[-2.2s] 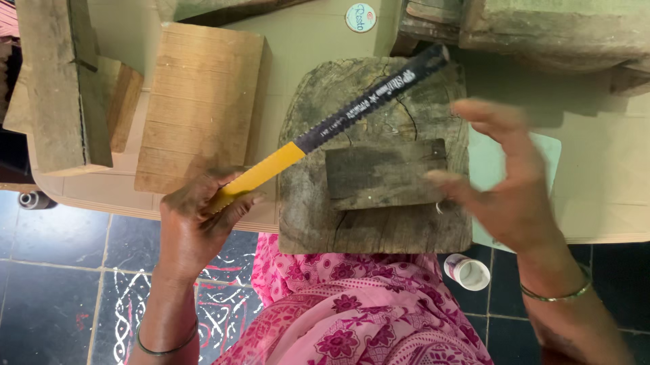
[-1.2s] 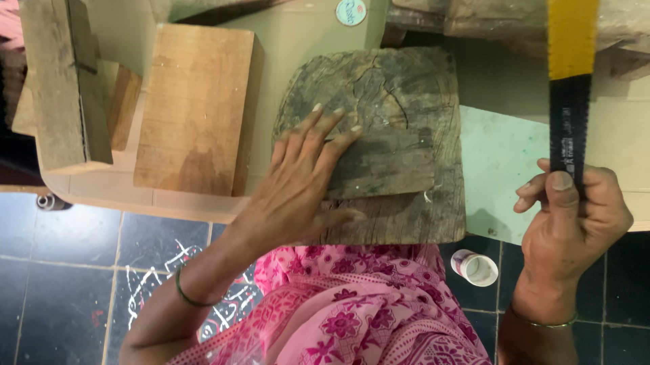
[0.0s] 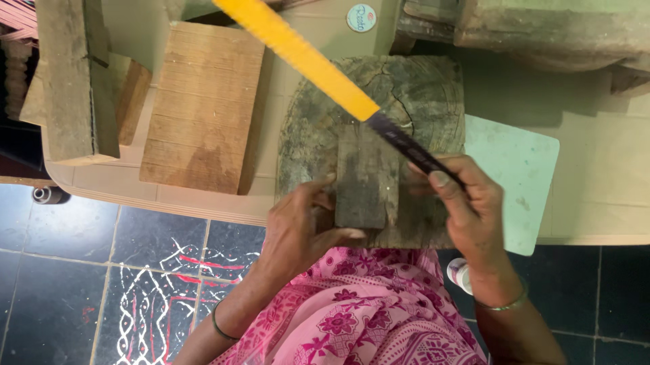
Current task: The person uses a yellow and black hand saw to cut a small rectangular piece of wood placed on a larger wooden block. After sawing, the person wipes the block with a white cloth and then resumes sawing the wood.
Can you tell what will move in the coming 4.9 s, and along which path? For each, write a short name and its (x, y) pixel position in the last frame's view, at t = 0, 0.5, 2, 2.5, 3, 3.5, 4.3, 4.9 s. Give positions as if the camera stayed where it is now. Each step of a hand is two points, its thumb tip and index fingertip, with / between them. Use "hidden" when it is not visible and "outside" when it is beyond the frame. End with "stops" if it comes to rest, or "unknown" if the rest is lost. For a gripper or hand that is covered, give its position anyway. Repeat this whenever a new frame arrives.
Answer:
yellow and black saw blade: (372, 117) (379, 216) (386, 98) (373, 133) (368, 168) (367, 210) (367, 202) (370, 164)
small dark rectangular wood piece: (366, 177) (370, 162) stops
left hand: (354, 236)/(324, 181) (281, 212)/(273, 180) (289, 104)/(276, 98) (271, 141)/(268, 132) (265, 180)/(263, 166) (254, 212)/(252, 203) (261, 197)/(258, 187) (267, 156)/(258, 149)
right hand: (437, 178)/(424, 171) (476, 228)/(471, 220) (489, 105)/(506, 98) (468, 141)/(476, 143) (465, 176)/(471, 178) (471, 218)/(480, 202) (470, 205)/(486, 189) (469, 159)/(488, 143)

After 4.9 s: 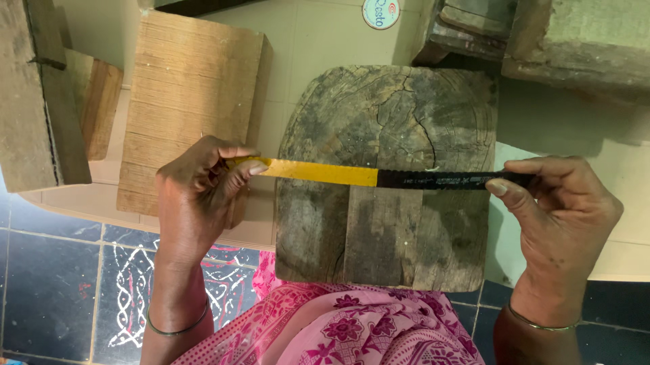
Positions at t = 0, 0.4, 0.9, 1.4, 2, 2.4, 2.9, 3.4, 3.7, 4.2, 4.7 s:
yellow and black saw blade: (378, 178) (381, 164) (383, 141) (381, 141) (383, 136) (381, 135) (380, 135) (379, 133) (379, 150) (379, 170) (384, 195)
left hand: (259, 163)/(248, 153) (258, 149)/(244, 138) (248, 138)/(236, 132) (251, 160)/(247, 147) (256, 161)/(249, 147) (256, 162)/(250, 148) (254, 162)/(247, 148) (248, 160)/(243, 146) (242, 168)/(238, 157) (241, 189)/(241, 177) (248, 212)/(247, 200)
right hand: (492, 179)/(518, 162) (498, 167)/(527, 153) (514, 144)/(537, 140) (498, 154)/(509, 160) (495, 153)/(508, 160) (495, 152)/(506, 160) (496, 153)/(508, 160) (497, 152)/(507, 159) (501, 159)/(510, 169) (502, 179)/(511, 188) (506, 207)/(516, 219)

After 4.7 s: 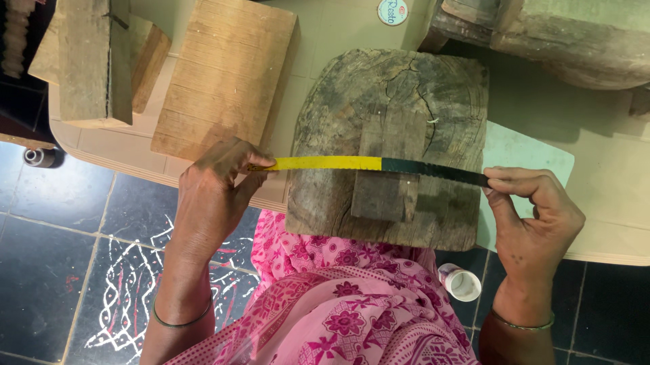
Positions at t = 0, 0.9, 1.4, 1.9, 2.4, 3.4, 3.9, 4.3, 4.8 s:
yellow and black saw blade: (381, 163) (376, 189) (370, 200) (371, 196) (373, 191) (373, 188) (380, 124) (387, 88) (378, 97)
left hand: (262, 173)/(263, 162) (259, 195)/(259, 183) (253, 197)/(253, 184) (249, 190)/(250, 169) (250, 186)/(257, 161) (259, 177)/(257, 152) (268, 114)/(262, 90) (273, 81)/(265, 65) (264, 95)/(258, 89)
right hand: (486, 181)/(495, 190) (483, 204)/(491, 206) (483, 214)/(491, 212) (488, 213)/(503, 200) (490, 208)/(507, 195) (487, 199)/(507, 191) (493, 130)/(510, 117) (498, 96)/(514, 91) (492, 106)/(508, 109)

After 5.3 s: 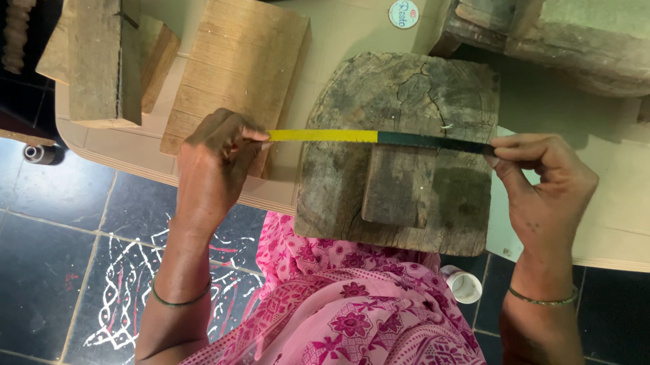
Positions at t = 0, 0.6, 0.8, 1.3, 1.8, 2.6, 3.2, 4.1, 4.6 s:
yellow and black saw blade: (378, 137) (373, 186) (372, 201) (369, 232) (374, 203) (385, 106) (382, 116) (373, 179) (373, 213)
left hand: (260, 143)/(258, 135) (254, 190)/(254, 182) (251, 204)/(254, 194) (248, 226)/(249, 213) (247, 198)/(254, 171) (270, 101)/(259, 83) (264, 113)/(261, 105) (254, 179)/(254, 173) (244, 192)/(248, 181)
right hand: (490, 151)/(501, 157) (489, 206)/(499, 202) (491, 222)/(499, 219) (498, 254)/(502, 238) (497, 219)/(508, 199) (502, 122)/(517, 115) (499, 131)/(511, 124) (494, 203)/(502, 201) (483, 247)/(492, 234)

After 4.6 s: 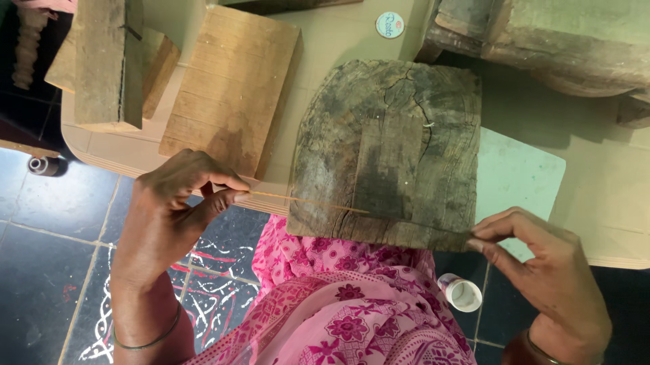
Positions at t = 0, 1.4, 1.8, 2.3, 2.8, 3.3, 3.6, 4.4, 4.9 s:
yellow and black saw blade: (366, 213) (484, 141) (421, 163) (426, 155) (413, 177) (464, 108) (482, 115) (390, 126) (463, 122)
small dark rectangular wood piece: (389, 165) (361, 147) (344, 125) (359, 132) (360, 132) (364, 131) (348, 123) (329, 118) (340, 117)
left hand: (239, 194)/(242, 183) (375, 201)/(339, 136) (309, 140)/(300, 95) (326, 166)/(314, 105) (323, 162)/(316, 107) (327, 157)/(323, 106) (302, 132)/(315, 100) (268, 126)/(319, 109) (293, 147)/(316, 110)
right hand: (475, 245)/(483, 232) (488, 201)/(475, 198) (453, 216)/(444, 212) (464, 197)/(458, 197) (458, 220)/(451, 217) (486, 162)/(481, 163) (496, 175)/(486, 177) (425, 166)/(421, 169) (497, 175)/(490, 177)

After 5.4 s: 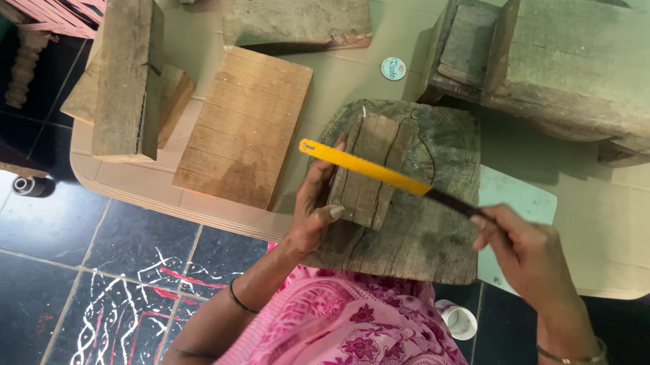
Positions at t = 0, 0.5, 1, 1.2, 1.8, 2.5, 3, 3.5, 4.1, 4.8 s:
yellow and black saw blade: (428, 191) (428, 201) (486, 140) (515, 140) (425, 148) (411, 206) (418, 207) (444, 172) (481, 158) (500, 171)
small dark rectangular wood piece: (372, 170) (364, 178) (377, 183) (344, 165) (335, 164) (322, 199) (316, 198) (336, 157) (349, 167) (359, 197)
left hand: (339, 212)/(340, 150) (340, 219)/(336, 157) (340, 223)/(346, 158) (293, 187)/(321, 157) (276, 179)/(313, 154) (270, 181)/(323, 169) (269, 177)/(320, 166) (285, 179)/(330, 157) (331, 217)/(315, 149) (373, 233)/(342, 151)
right hand: (481, 226)/(475, 216) (477, 241)/(472, 231) (507, 198)/(503, 197) (522, 200)/(509, 204) (444, 202)/(439, 202) (451, 241)/(438, 242) (450, 241)/(438, 243) (457, 228)/(448, 227) (489, 213)/(482, 215) (503, 229)/(492, 230)

